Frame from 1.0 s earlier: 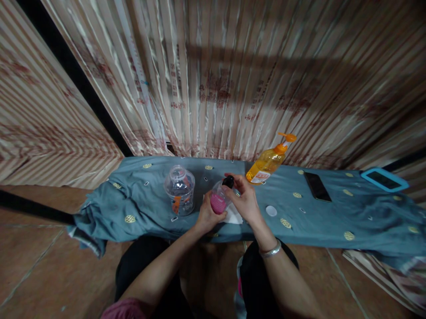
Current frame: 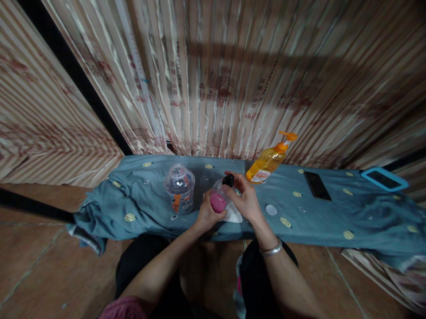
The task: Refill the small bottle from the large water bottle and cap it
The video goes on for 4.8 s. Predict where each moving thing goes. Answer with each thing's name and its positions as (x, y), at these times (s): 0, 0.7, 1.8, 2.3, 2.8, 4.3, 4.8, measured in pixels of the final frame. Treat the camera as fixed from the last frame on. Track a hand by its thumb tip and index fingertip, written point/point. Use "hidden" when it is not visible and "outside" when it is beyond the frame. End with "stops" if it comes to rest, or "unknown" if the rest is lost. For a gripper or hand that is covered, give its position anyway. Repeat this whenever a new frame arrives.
black bottle cap: (228, 181) (228, 181) (229, 181) (229, 180) (265, 183) (256, 212) (256, 212)
right hand: (223, 185)/(224, 175) (223, 184)/(225, 175) (222, 184)/(224, 178) (222, 183)/(225, 177) (258, 185)/(259, 180) (172, 200)/(197, 176) (170, 193)/(178, 185)

